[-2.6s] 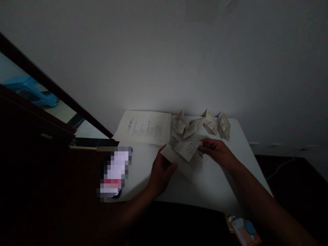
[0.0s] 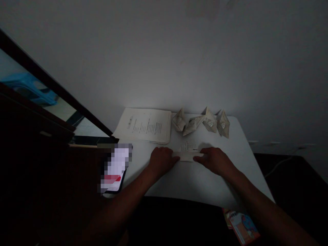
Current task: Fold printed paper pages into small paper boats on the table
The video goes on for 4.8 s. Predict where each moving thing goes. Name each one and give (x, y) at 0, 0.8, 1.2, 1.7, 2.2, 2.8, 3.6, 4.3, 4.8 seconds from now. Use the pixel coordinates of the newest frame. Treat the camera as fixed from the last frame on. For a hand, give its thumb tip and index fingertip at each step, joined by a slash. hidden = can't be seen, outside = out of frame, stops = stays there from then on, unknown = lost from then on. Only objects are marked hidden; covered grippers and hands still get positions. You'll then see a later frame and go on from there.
left hand: (179, 158)/(171, 157) (186, 161)/(173, 155) (176, 161)/(166, 158) (169, 160)/(162, 159) (166, 160)/(162, 160) (187, 175)/(188, 162) (190, 169)/(189, 154) (187, 159)/(189, 146) (186, 153)/(188, 142)
right hand: (194, 157)/(198, 157) (189, 159)/(199, 156) (196, 159)/(201, 155) (207, 161)/(213, 161) (212, 162)/(217, 162) (195, 173)/(193, 163) (193, 167)/(192, 154) (192, 157)/(188, 145) (191, 150)/(187, 140)

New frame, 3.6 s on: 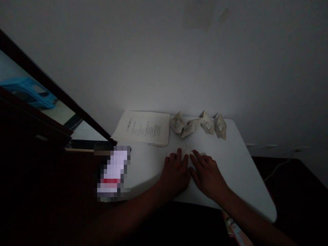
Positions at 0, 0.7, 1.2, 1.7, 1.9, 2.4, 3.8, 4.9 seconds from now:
left hand: (189, 171)/(188, 156) (186, 160)/(187, 148) (185, 155)/(186, 144) (182, 163)/(181, 153) (182, 163)/(181, 155) (181, 162)/(180, 157) (176, 163)/(178, 161) (179, 156)/(182, 155)
right hand: (192, 169)/(190, 156) (191, 159)/(187, 147) (190, 152)/(186, 142) (190, 150)/(186, 141) (189, 148)/(184, 139) (189, 148)/(183, 142) (192, 171)/(184, 165) (189, 169)/(182, 163)

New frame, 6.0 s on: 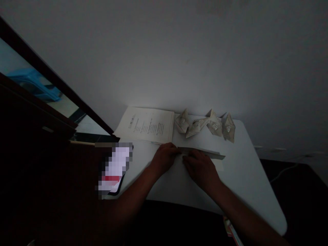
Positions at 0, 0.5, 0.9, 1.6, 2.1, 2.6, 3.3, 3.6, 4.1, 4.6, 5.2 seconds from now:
partly folded printed paper page: (191, 152) (190, 151) (189, 153) (189, 154) (192, 160) (193, 157) (185, 159) (187, 162) (189, 166) (192, 171) (191, 168)
left hand: (177, 153)/(181, 154) (177, 152)/(181, 154) (178, 154)/(182, 154) (182, 157)/(178, 155) (179, 156)/(178, 156) (176, 160)/(175, 155) (193, 150)/(190, 152) (195, 150)/(192, 154) (199, 152)/(195, 156) (199, 156)/(193, 159) (196, 151)/(192, 155)
right hand: (186, 163)/(183, 160) (182, 156)/(186, 160) (188, 164)/(184, 160) (191, 167)/(188, 163) (202, 165)/(201, 165) (208, 151)/(212, 141) (203, 152)/(199, 148) (200, 153)/(198, 151) (200, 150)/(201, 151) (201, 148)/(201, 152) (199, 154)/(199, 150)

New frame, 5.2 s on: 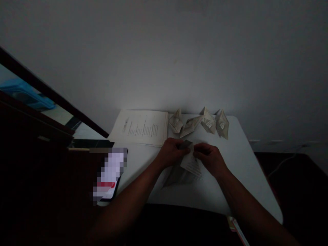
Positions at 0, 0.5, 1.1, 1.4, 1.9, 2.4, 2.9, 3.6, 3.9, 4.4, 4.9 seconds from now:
partly folded printed paper page: (186, 168) (188, 168) (191, 170) (199, 171) (199, 156) (189, 157) (182, 159) (183, 147) (180, 143) (182, 151) (181, 151)
left hand: (190, 151)/(186, 155) (189, 149)/(186, 152) (189, 153)/(190, 152) (198, 166)/(190, 141) (188, 171)/(187, 148) (169, 158)/(170, 154) (162, 157)/(164, 150) (166, 151)/(165, 147) (164, 148)/(164, 147) (167, 156)/(169, 154) (168, 156)/(169, 155)
right hand: (193, 154)/(193, 150) (194, 148)/(192, 152) (192, 151)/(195, 154) (192, 151)/(196, 155) (206, 142)/(208, 148) (204, 147)/(205, 143) (198, 154)/(195, 149) (204, 146)/(200, 146) (199, 147)/(196, 153) (199, 154)/(199, 154) (198, 155)/(197, 156)

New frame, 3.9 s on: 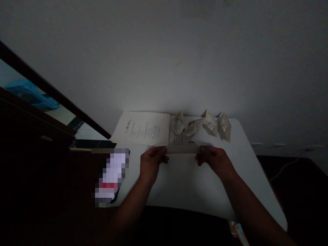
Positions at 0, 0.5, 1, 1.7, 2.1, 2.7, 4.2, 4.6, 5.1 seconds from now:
partly folded printed paper page: (182, 145) (184, 153) (183, 153) (182, 158) (183, 160) (184, 157) stops
left hand: (166, 150)/(166, 149) (169, 158)/(171, 156) (169, 158)/(171, 157) (167, 163)/(169, 163) (166, 164)/(168, 165) (168, 161)/(168, 162) (168, 165)/(170, 165) (164, 160)/(164, 160) (165, 161)/(165, 161)
right hand: (201, 150)/(199, 155) (201, 156)/(201, 157) (200, 158)/(199, 159) (200, 163)/(200, 164) (199, 163)/(202, 166) (203, 162)/(203, 165) (177, 166)/(172, 164) stops

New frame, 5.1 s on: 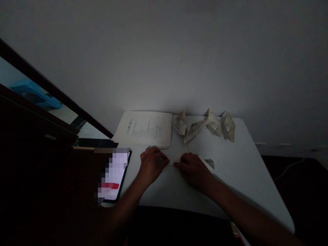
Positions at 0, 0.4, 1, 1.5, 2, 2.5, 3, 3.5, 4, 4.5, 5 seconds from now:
partly folded printed paper page: (187, 156) (187, 157) (186, 156) (187, 157) (187, 156) (191, 158) (192, 160) (194, 165) stops
left hand: (168, 161)/(167, 161) (167, 162)/(165, 161) (169, 160)/(167, 160) (173, 156)/(170, 157) (176, 154)/(172, 155) (183, 152)/(180, 153) (188, 148)/(181, 150) (191, 173)/(189, 174) (193, 175)/(199, 167) (198, 178)/(208, 171) (198, 178)/(210, 174)
right hand: (181, 168)/(174, 165) (181, 169)/(174, 165) (181, 168)/(174, 166) (181, 168)/(175, 166) (181, 168)/(176, 167) (180, 173)/(179, 175) (181, 175)/(178, 175) (217, 165)/(214, 163) (212, 173)/(210, 173) (211, 180)/(206, 178) (223, 176)/(220, 175)

